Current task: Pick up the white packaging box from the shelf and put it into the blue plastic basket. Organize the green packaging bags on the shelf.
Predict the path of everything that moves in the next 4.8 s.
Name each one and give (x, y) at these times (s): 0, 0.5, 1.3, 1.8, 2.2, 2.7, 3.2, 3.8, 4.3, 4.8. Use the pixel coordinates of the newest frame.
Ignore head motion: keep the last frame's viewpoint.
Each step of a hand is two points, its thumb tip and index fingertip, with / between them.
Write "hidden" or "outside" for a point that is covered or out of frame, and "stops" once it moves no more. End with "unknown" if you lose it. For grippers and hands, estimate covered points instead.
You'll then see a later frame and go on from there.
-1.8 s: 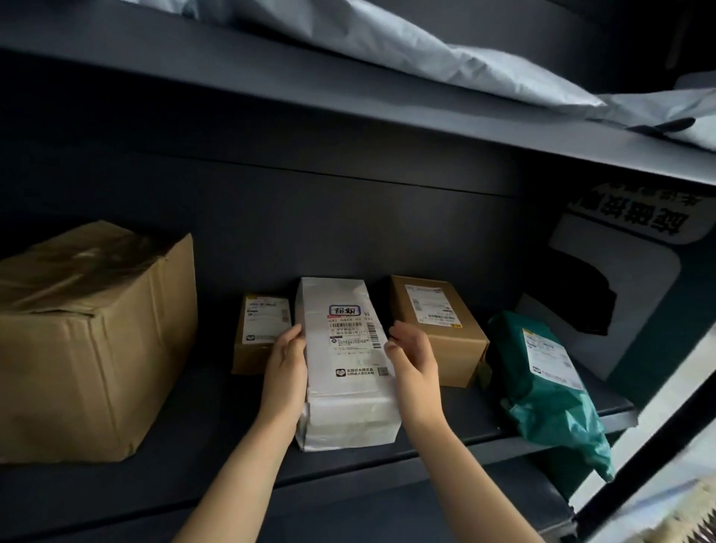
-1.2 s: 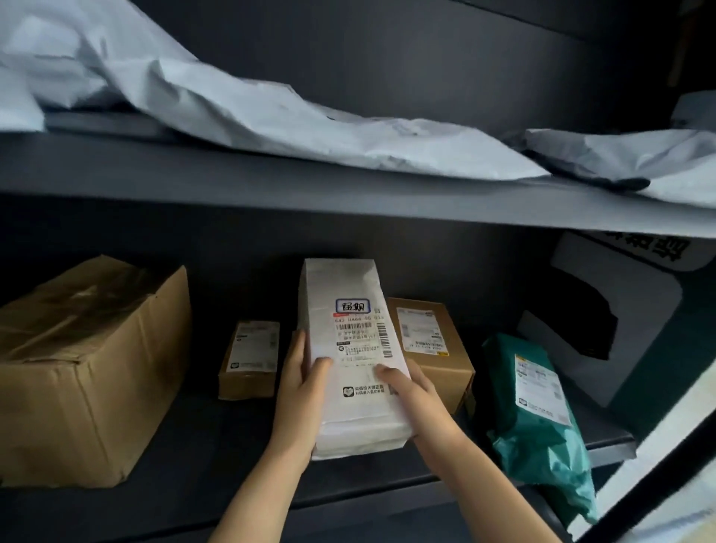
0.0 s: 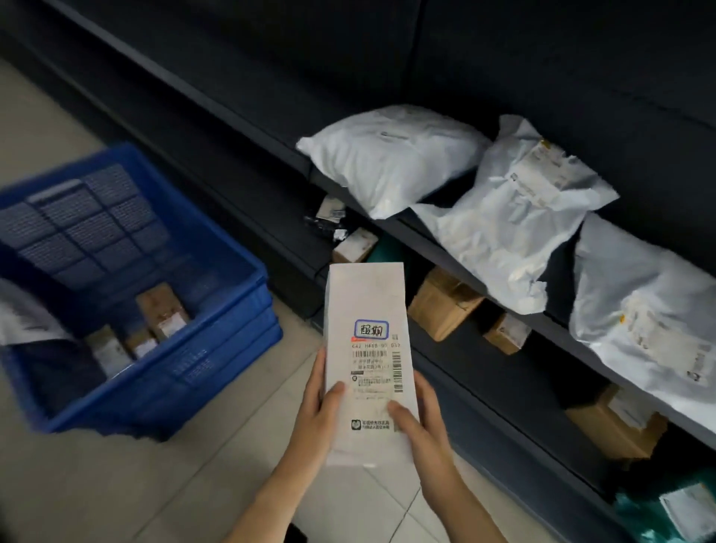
white packaging box: (369, 360) (170, 276) (104, 204) (165, 250) (199, 288) (207, 295) (208, 282) stops
left hand: (346, 381)/(335, 344) (155, 300)/(133, 273) (91, 221)/(72, 212) (158, 262)/(147, 257) (192, 295)/(184, 291) (203, 308)/(194, 302) (173, 268)/(172, 261) (172, 196)/(179, 184) (277, 228)/(287, 219) (345, 261)/(355, 255)
right hand: (385, 405)/(401, 373) (194, 312)/(209, 282) (131, 224)/(136, 207) (186, 258)/(184, 247) (215, 294)/(214, 286) (223, 304)/(222, 294) (193, 268)/(193, 253) (195, 192)/(198, 173) (307, 244)/(317, 229) (384, 278)/(397, 271)

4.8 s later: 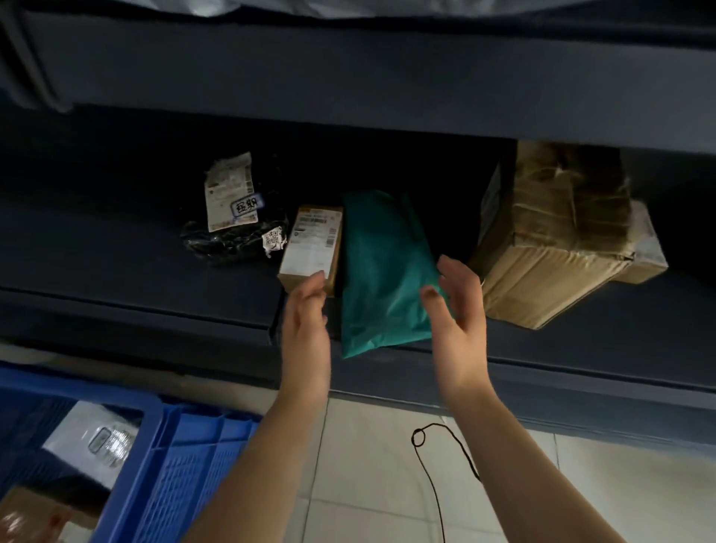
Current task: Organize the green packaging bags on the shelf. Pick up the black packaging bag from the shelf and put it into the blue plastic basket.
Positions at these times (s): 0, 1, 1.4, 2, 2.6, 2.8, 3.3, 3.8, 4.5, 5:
green packaging bag: (386, 274) (423, 239) (385, 277) (374, 291) (406, 291) (402, 302) (422, 291) stops
black packaging bag: (233, 209) (233, 209) (233, 209) (233, 209) (233, 209) (233, 209) (233, 209) (233, 209) (204, 219) outside
right hand: (424, 287)/(438, 255) (393, 299)/(397, 293) (346, 324)/(337, 315) (393, 309)/(408, 290) (427, 308)/(450, 283) (429, 321)/(448, 296) (317, 221)/(333, 201) (272, 187)/(299, 176) (213, 212)/(257, 205) outside

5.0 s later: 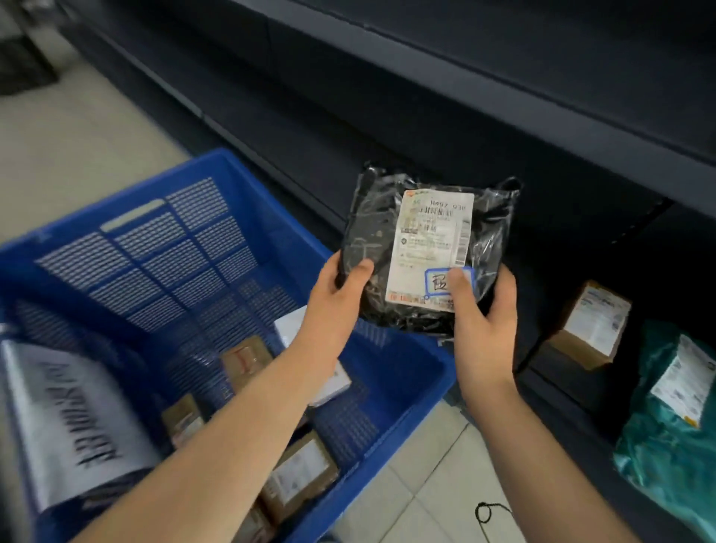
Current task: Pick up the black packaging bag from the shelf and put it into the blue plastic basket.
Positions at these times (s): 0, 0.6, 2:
black packaging bag: (430, 251) (161, 265) (191, 354)
left hand: (367, 260)/(363, 248) (101, 267)/(108, 256) (173, 339)/(173, 334)
right hand: (456, 274)/(474, 250) (173, 282)/(200, 264) (193, 352)/(220, 347)

